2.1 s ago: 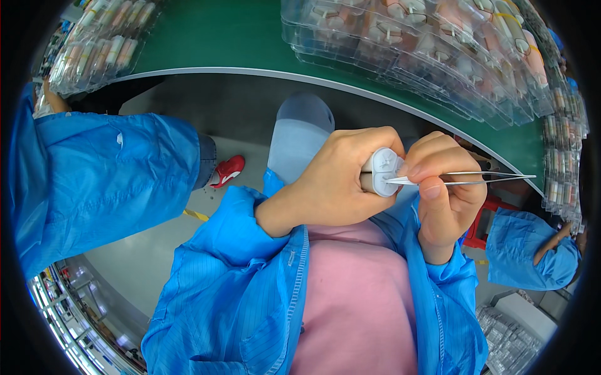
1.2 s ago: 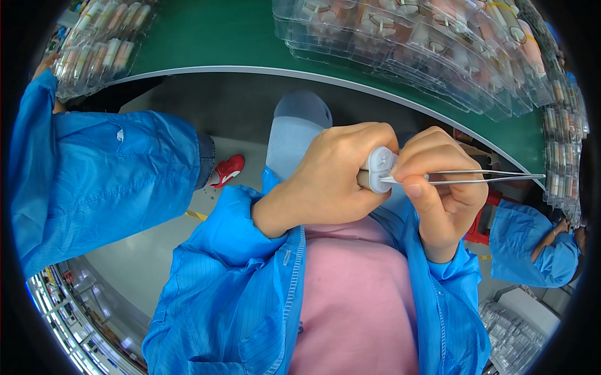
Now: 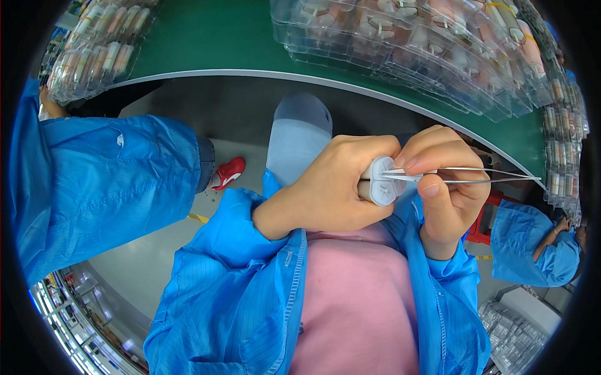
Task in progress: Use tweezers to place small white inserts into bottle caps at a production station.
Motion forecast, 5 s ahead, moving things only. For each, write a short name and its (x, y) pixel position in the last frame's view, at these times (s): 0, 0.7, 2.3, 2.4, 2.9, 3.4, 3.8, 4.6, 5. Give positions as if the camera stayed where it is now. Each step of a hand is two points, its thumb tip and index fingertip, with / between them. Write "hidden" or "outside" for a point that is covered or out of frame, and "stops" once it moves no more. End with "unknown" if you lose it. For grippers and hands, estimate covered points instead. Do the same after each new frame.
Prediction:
three-section bottle with white cap: (382, 181) (378, 181) (376, 176) (376, 176) (373, 170) (395, 140) (404, 148) stops
metal tweezers with white tips: (458, 175) (455, 165) (451, 189) (450, 191) (447, 177) (470, 191) (468, 204) (462, 205) (460, 206)
left hand: (392, 199)/(390, 177) (388, 193)/(389, 174) (384, 178)/(380, 162) (386, 179)/(380, 162) (382, 173)/(377, 155) (400, 169)/(404, 111) (404, 178)/(409, 123) stops
right hand: (410, 184)/(410, 164) (409, 171)/(407, 158) (408, 182)/(406, 169) (406, 183)/(406, 167) (406, 176)/(407, 158) (449, 193)/(451, 157) (430, 201)/(436, 172) unknown

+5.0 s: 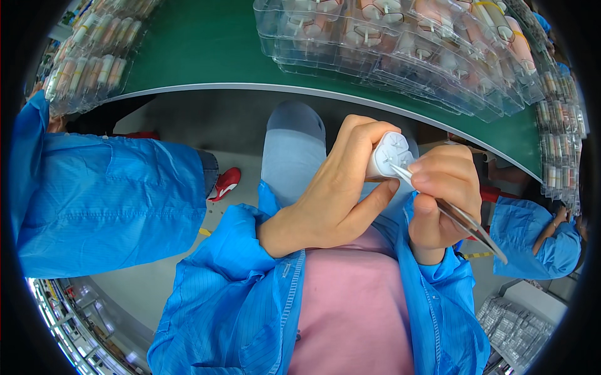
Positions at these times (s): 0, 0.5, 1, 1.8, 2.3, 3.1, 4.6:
three-section bottle with white cap: (390, 156) (387, 158) (375, 165) (386, 171) (369, 169) (379, 172) (374, 178)
metal tweezers with white tips: (451, 209) (458, 192) (450, 188) (458, 187) (426, 176) (443, 172) (430, 180)
left hand: (393, 183)/(398, 130) (388, 182)/(399, 133) (391, 183)/(388, 154) (399, 187)/(398, 157) (389, 180)/(378, 152) (393, 186)/(388, 162) (389, 192)/(376, 168)
right hand: (405, 207)/(414, 177) (421, 185)/(417, 171) (411, 189)/(409, 167) (415, 185)/(415, 169) (396, 177)/(393, 162) (410, 171)/(407, 159) (404, 176)/(397, 166)

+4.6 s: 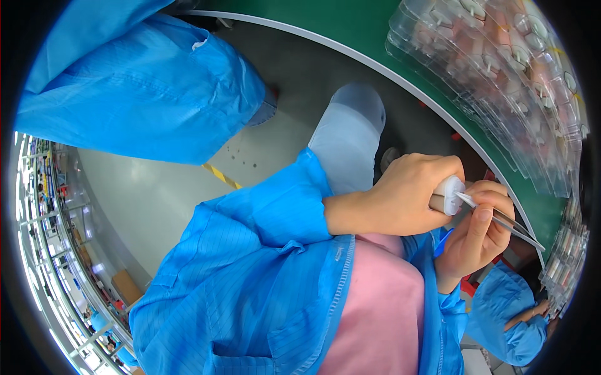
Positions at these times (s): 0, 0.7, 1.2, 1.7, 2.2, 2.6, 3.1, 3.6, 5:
metal tweezers with white tips: (501, 219) (514, 224) (513, 222) (513, 227) (519, 231) (515, 235) stops
left hand: (455, 213)/(457, 187) (464, 217)/(468, 195) (458, 214)/(464, 194) (455, 209)/(463, 192) (460, 212)/(470, 195) stops
right hand: (485, 207)/(480, 195) (489, 210)/(492, 201) (486, 206)/(488, 198) (481, 206)/(487, 200) (493, 218)/(497, 204) (486, 216)/(495, 204) (485, 216)/(492, 204) (483, 216)/(490, 205) (477, 208)/(487, 201)

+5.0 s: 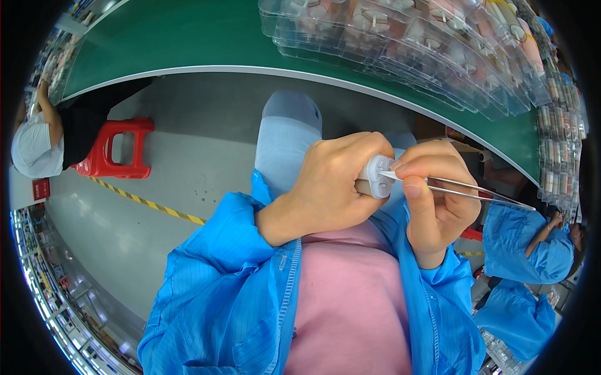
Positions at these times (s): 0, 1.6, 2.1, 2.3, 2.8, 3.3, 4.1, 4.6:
three-section bottle with white cap: (377, 176) (375, 180) (374, 179) (374, 180) (382, 167) stops
left hand: (385, 183)/(384, 166) (392, 189)/(389, 170) (392, 188)/(390, 169) (393, 188)/(390, 169) (390, 179)/(397, 150) (399, 189)/(401, 152) unknown
right hand: (396, 178)/(404, 166) (396, 185)/(406, 168) (400, 185)/(409, 169) (400, 187)/(408, 170) (416, 180)/(420, 161) (420, 183)/(425, 161) (409, 187)/(415, 171) (408, 183)/(413, 168)

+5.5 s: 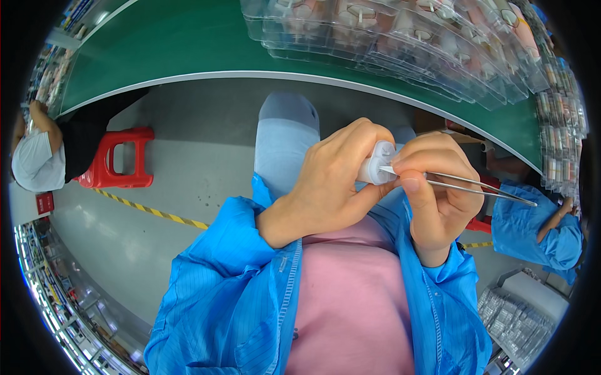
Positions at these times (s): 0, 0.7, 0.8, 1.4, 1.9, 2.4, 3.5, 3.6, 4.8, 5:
metal tweezers with white tips: (456, 183) (473, 177) (469, 177) (461, 192) (456, 202) (460, 207) (463, 174) (463, 174) (463, 171) (463, 169)
left hand: (391, 178)/(390, 148) (406, 195)/(399, 156) (406, 196)/(400, 157) (398, 190)/(394, 155) (386, 177)/(390, 149) (389, 173)/(388, 147) (407, 200)/(401, 157) (407, 199)/(401, 157) (405, 194)/(400, 154) (404, 194)/(400, 155)
right hand: (396, 173)/(403, 163) (428, 177)/(431, 159) (425, 176)/(427, 157) (408, 185)/(414, 169) (390, 186)/(404, 173) (390, 187)/(402, 172) (427, 175)/(425, 153) (426, 174)/(425, 153) (417, 163)/(417, 151) (418, 162)/(418, 152)

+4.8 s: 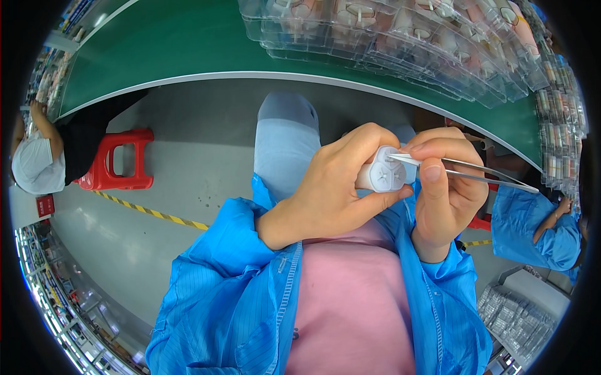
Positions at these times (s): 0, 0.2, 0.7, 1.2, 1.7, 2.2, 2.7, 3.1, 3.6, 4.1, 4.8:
metal tweezers with white tips: (463, 170) (463, 168) (465, 171) (465, 175) (467, 173) (466, 175) (464, 173) (464, 173) (467, 175) (478, 167) (472, 181)
right hand: (417, 162)/(417, 150) (418, 161)/(418, 151) (418, 165)/(418, 155) (417, 172)/(420, 161) (424, 169)/(423, 158) (420, 170)/(421, 158) (415, 167)/(417, 156) (405, 166)/(410, 154) (418, 169)/(420, 153) (449, 166)/(443, 146) (431, 179)/(433, 157)

